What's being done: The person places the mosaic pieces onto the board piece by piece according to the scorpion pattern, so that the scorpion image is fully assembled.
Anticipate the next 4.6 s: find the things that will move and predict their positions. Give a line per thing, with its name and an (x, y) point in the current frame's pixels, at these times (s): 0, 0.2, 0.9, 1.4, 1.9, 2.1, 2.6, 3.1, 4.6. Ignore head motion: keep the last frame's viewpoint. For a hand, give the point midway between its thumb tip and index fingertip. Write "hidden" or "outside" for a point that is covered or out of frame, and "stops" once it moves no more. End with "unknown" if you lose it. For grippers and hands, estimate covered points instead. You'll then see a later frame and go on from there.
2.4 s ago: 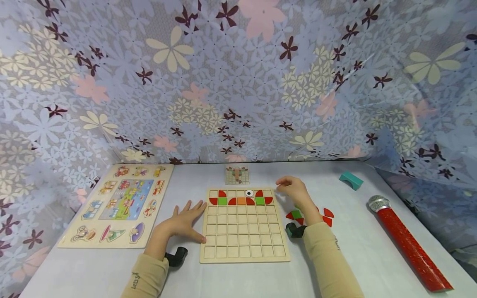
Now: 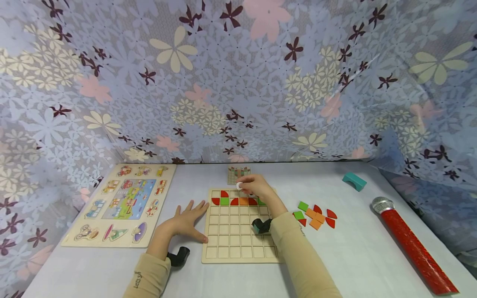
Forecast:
white round eye piece: (240, 185) (238, 187) (235, 193) stops
right hand: (244, 182) (242, 184) (242, 191) (240, 193) (243, 192) (246, 189) (263, 186) (280, 188) (319, 202)

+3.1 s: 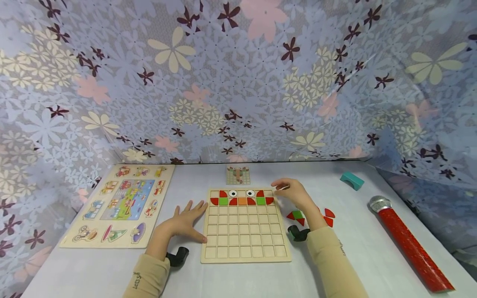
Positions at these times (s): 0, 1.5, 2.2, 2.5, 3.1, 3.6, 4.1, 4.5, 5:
green square tile: (302, 205) (302, 205) (302, 205) (302, 205) (300, 206) (298, 204) (276, 198) (256, 201) (253, 207)
right hand: (279, 188) (317, 202) (318, 208) (311, 207) (308, 206) (303, 203) (282, 196) (263, 198) (259, 204)

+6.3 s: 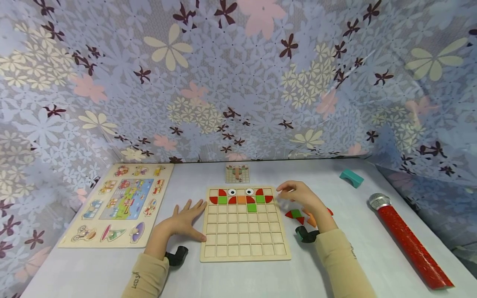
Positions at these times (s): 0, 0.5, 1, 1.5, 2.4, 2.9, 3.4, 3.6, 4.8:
green square tile: (296, 214) (296, 214) (295, 213) (294, 207) (271, 192) (254, 193) (236, 202) (234, 206) (232, 208)
right hand: (283, 192) (294, 202) (295, 211) (294, 204) (275, 189) (258, 188) (241, 200) (239, 203) (247, 201)

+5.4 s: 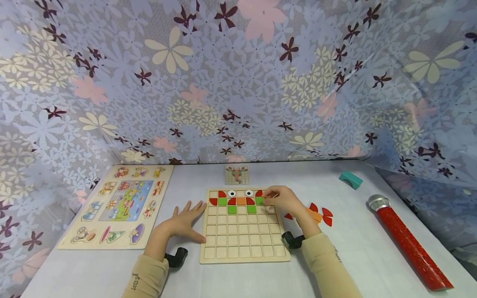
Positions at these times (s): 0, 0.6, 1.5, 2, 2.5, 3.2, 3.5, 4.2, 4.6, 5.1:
red quarter-circle tile: (326, 212) (326, 212) (326, 212) (326, 211) (326, 202) (295, 198) (276, 199) (252, 216) stops
right hand: (268, 198) (284, 202) (318, 198) (326, 209) (325, 201) (299, 193) (281, 196) (259, 211) stops

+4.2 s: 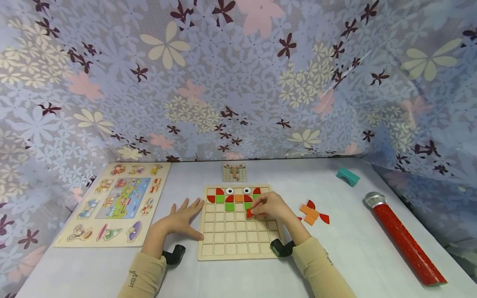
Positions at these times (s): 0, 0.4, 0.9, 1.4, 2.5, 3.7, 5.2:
red quarter-circle tile: (311, 204) (311, 204) (311, 204) (311, 204) (311, 203) (298, 195) (230, 214)
right hand: (256, 208) (256, 212) (257, 210) (276, 202) (314, 201) (301, 192) (234, 210)

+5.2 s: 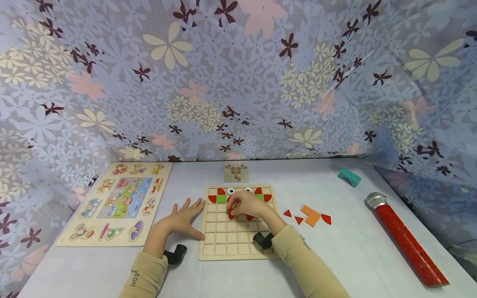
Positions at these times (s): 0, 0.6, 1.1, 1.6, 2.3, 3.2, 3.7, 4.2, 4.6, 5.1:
orange square tile: (315, 215) (315, 215) (315, 215) (315, 215) hidden (315, 214) (310, 206) (282, 193) (267, 192) (249, 196)
right hand: (235, 210) (235, 212) (239, 210) (255, 201) (291, 199) (317, 214) (312, 202) (286, 190) (271, 189) (254, 192)

